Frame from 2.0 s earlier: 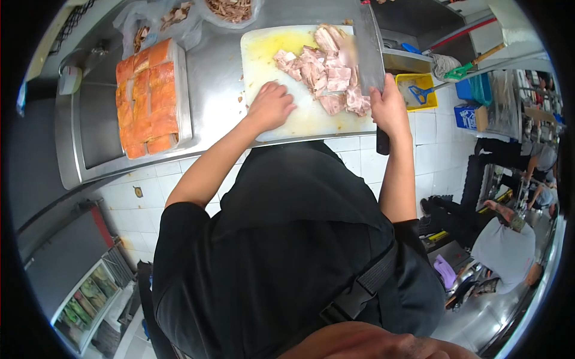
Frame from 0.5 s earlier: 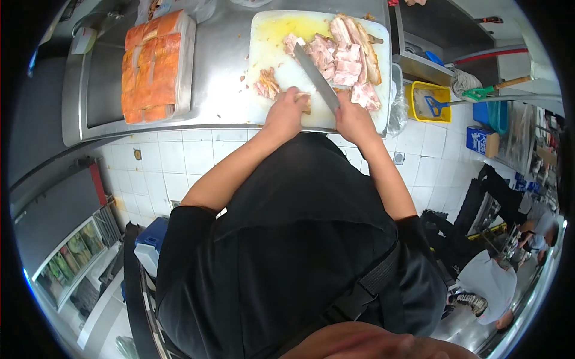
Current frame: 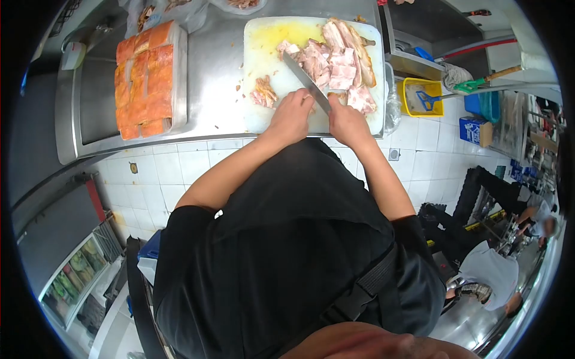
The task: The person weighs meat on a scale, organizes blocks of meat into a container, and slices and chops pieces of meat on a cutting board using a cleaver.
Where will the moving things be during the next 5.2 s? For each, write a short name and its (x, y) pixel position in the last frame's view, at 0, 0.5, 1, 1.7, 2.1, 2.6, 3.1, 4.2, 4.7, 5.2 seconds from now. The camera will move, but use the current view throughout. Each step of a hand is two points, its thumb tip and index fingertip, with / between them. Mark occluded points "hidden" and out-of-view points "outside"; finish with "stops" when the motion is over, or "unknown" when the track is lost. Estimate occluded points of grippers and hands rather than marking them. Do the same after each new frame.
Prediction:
steel cleaver with dark handle: (312, 87) (308, 87) (303, 82) (303, 78) (299, 85) (297, 85) (296, 83) (294, 86) stops
left hand: (308, 118)/(310, 100) (303, 112)/(304, 99) (302, 111)/(304, 98) (299, 113)/(299, 101) (298, 115)/(298, 106) (299, 111)/(298, 108) (298, 111)/(298, 109) (293, 114)/(295, 112) stops
right hand: (332, 113)/(333, 102) (330, 118)/(330, 109) (319, 111)/(321, 104) (317, 103)/(321, 95) (315, 115)/(319, 106) (312, 116)/(315, 107) (307, 114)/(311, 105) (309, 122)/(311, 112) (303, 122)/(309, 113) (300, 119)/(306, 109)

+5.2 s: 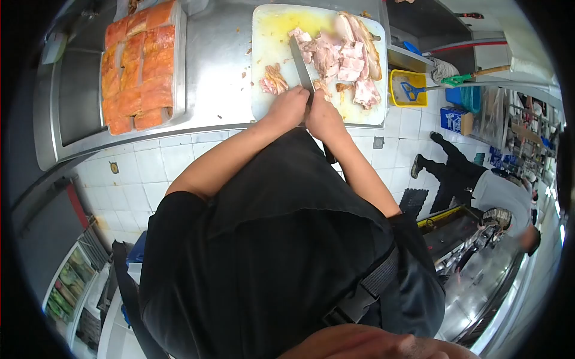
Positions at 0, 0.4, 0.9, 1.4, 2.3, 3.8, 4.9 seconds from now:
steel cleaver with dark handle: (305, 76) (307, 78) (341, 86) (326, 81) (345, 86) (305, 100) (410, 77)
small heap of sliced pork strips: (273, 80) (273, 80) (273, 80) (273, 80) (273, 80) (286, 74) hidden
left hand: (301, 103)/(303, 101) (301, 103)/(303, 102) (305, 100)/(308, 97) (315, 97)/(318, 94) (314, 96)/(314, 93) (299, 78)/(290, 59) (303, 13)/outside
right hand: (313, 109)/(318, 99) (316, 110)/(320, 100) (346, 106)/(352, 97) (341, 112)/(342, 103) (354, 115)/(358, 105) (310, 117)/(307, 107) (403, 91)/(404, 80)

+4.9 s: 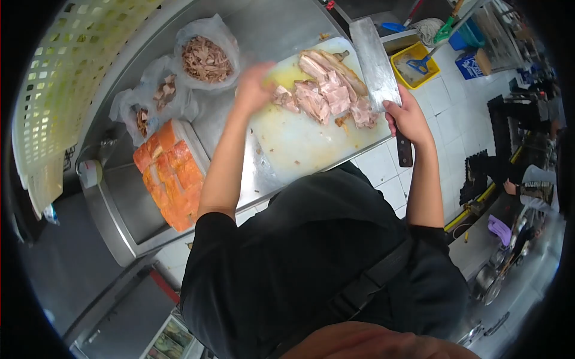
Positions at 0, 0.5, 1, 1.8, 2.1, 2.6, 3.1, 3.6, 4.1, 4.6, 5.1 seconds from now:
steel cleaver with dark handle: (382, 83) (368, 95) (322, 116) (350, 117) (324, 134) (290, 129) (281, 125) (280, 125) (278, 129) stops
pork chunk with browned edge: (285, 97) (284, 106) (285, 120) (298, 135) (293, 141) (299, 141) (298, 141) (294, 142) (292, 143) (289, 145) (287, 144)
left hand: (268, 81)/(265, 64) (279, 124)/(281, 111) (280, 128)/(275, 116) (293, 141)/(299, 134) (282, 144)/(283, 137) (288, 138)/(287, 135) (287, 139)/(287, 137) (284, 142)/(285, 139) (282, 142)/(282, 139) (279, 147)/(282, 145) (278, 148)/(280, 146)
right hand: (382, 102)/(380, 89) (378, 118)/(375, 107) (341, 129)/(336, 117) (364, 141)/(363, 130) (342, 149)/(341, 140) (315, 148)/(314, 140) (303, 143)/(303, 134) (301, 148)/(303, 138) (293, 155)/(297, 139) (296, 155)/(297, 141) (293, 146)/(294, 136)

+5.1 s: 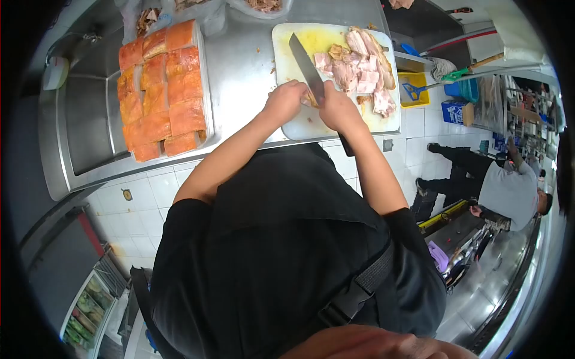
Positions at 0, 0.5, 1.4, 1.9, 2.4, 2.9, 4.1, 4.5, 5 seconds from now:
steel cleaver with dark handle: (314, 80) (303, 77) (360, 85) (373, 87) (367, 89) (339, 81) (327, 77) (327, 76) (322, 78)
pork chunk with browned edge: (308, 99) (305, 106) (325, 99) (312, 98) stops
small pink pork chunk: (323, 63) (323, 63) (323, 63) (326, 62) (327, 92) (329, 96) (328, 98) stops
left hand: (299, 98)/(302, 97) (298, 104)/(301, 102) (332, 102)/(333, 97) (327, 66)/(325, 56) (329, 96)/(331, 88) (326, 97)/(327, 90) (325, 95)/(321, 90) (318, 95)/(320, 91) (314, 100)/(319, 98)
right hand: (324, 100)/(327, 92) (314, 109)/(318, 99) (363, 103)/(368, 99) (379, 109)/(381, 102) (376, 111)/(377, 101) (356, 105)/(353, 96) (337, 101)/(341, 94) (337, 100)/(341, 91) (336, 104)/(338, 96)

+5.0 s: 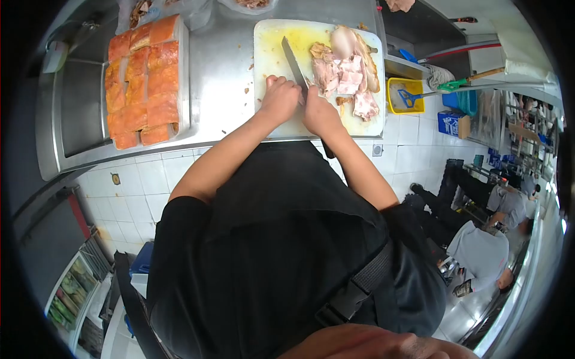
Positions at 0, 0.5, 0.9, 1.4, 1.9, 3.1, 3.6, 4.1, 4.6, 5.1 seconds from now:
steel cleaver with dark handle: (298, 76) (297, 77) (313, 82) (384, 93) (389, 93) (357, 110) (333, 99) (328, 105) (320, 99) (324, 104)
pale pink pork slab: (325, 75) (325, 75) (325, 75) (325, 75) (323, 73) (321, 107) (320, 117) stops
left hand: (290, 98)/(295, 97) (290, 98)/(294, 97) (291, 99)/(293, 97) (301, 104)/(297, 99) (316, 73)/(306, 64) (311, 108)/(310, 96) (310, 118)/(319, 110) (313, 111)/(315, 104) stops
right hand: (310, 103)/(314, 95) (309, 105)/(313, 95) (322, 105)/(326, 97) (382, 115)/(387, 105) (392, 115)/(394, 107) (368, 130)/(370, 120) (346, 121)/(348, 110) (346, 134)/(346, 123) (337, 131)/(338, 122) (329, 126)/(333, 117)

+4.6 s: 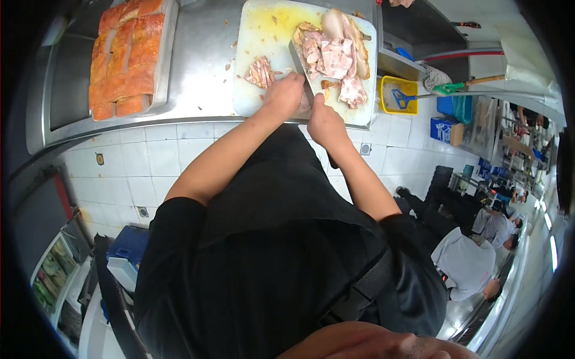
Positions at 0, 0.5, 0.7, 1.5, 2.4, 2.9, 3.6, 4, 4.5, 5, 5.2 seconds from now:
steel cleaver with dark handle: (304, 79) (307, 84) (306, 85) (298, 82) (300, 87) (293, 83) (296, 82) (295, 82) (350, 80) (394, 115) (396, 112)
pale pink pork slab: (304, 101) (304, 103) (302, 104) (300, 105) (294, 102) (301, 94) (300, 96) (299, 96) (302, 94) (286, 91) (279, 89)
left hand: (296, 88)/(298, 85) (293, 92)/(296, 86) (292, 92)/(295, 84) (293, 98)/(294, 93) (283, 105)/(285, 101) (285, 101)/(289, 94) (287, 98)/(288, 94) (288, 99)/(288, 95) (318, 111)/(320, 102) (285, 92)/(287, 85) (331, 105)/(342, 93)
right hand: (319, 115)/(321, 105) (311, 108)/(315, 99) (310, 108)/(315, 98) (310, 114)/(314, 103) (312, 110)/(316, 100) (307, 117)/(309, 107) (308, 114)/(311, 104) (304, 112)/(308, 102) (349, 103)/(354, 96) (389, 132)/(392, 126) (392, 128)/(394, 122)

